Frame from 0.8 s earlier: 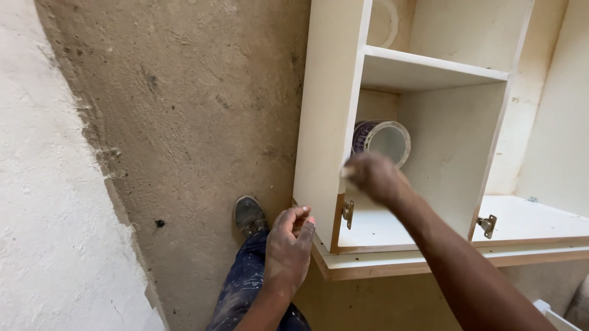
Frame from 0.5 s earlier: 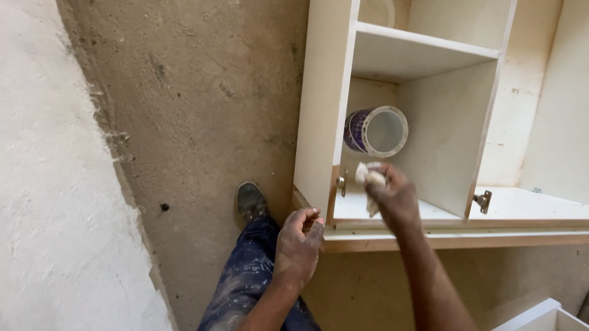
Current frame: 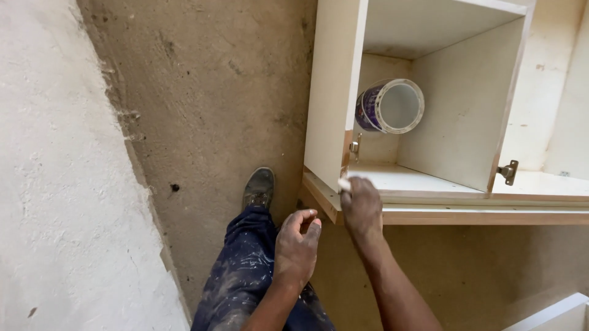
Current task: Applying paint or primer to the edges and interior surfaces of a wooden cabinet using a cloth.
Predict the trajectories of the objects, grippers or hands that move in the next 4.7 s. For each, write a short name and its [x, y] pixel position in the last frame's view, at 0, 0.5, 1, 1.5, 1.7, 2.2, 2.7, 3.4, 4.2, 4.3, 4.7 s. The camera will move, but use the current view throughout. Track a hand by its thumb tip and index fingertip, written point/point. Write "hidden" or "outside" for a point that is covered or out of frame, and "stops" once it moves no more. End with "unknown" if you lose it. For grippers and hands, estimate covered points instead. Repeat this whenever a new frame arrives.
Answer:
small white paint-soaked cloth: [344, 185] [341, 181] [380, 200] [335, 196] [371, 198] [349, 134] [384, 42] outside outside outside outside
left hand: [318, 218]/[318, 210] [327, 216]/[328, 208] [325, 217]/[326, 210] [319, 216]/[323, 210] [316, 212]/[318, 207] [307, 146]/[310, 147] [316, 41]/[318, 48] outside outside outside outside
right hand: [349, 185]/[346, 183] [343, 186]/[343, 184] [378, 193]/[376, 194] [340, 197]/[340, 195] [365, 195]/[363, 197] [350, 126]/[356, 125] [391, 20]/[389, 34] outside outside outside unknown

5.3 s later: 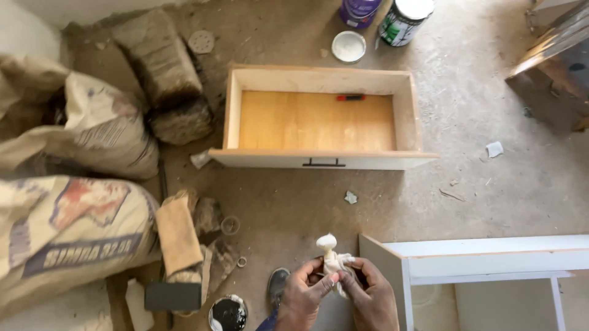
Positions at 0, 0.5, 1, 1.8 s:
small white paint-soaked cloth: [334, 262] [380, 159] [394, 101] [506, 20]
left hand: [339, 275]/[334, 260] [384, 166]/[373, 168] [391, 98]/[388, 104] [502, 20]/[500, 29]
right hand: [340, 274]/[342, 265] [416, 176]/[411, 186] [432, 86]/[427, 108] [556, 8]/[555, 12]

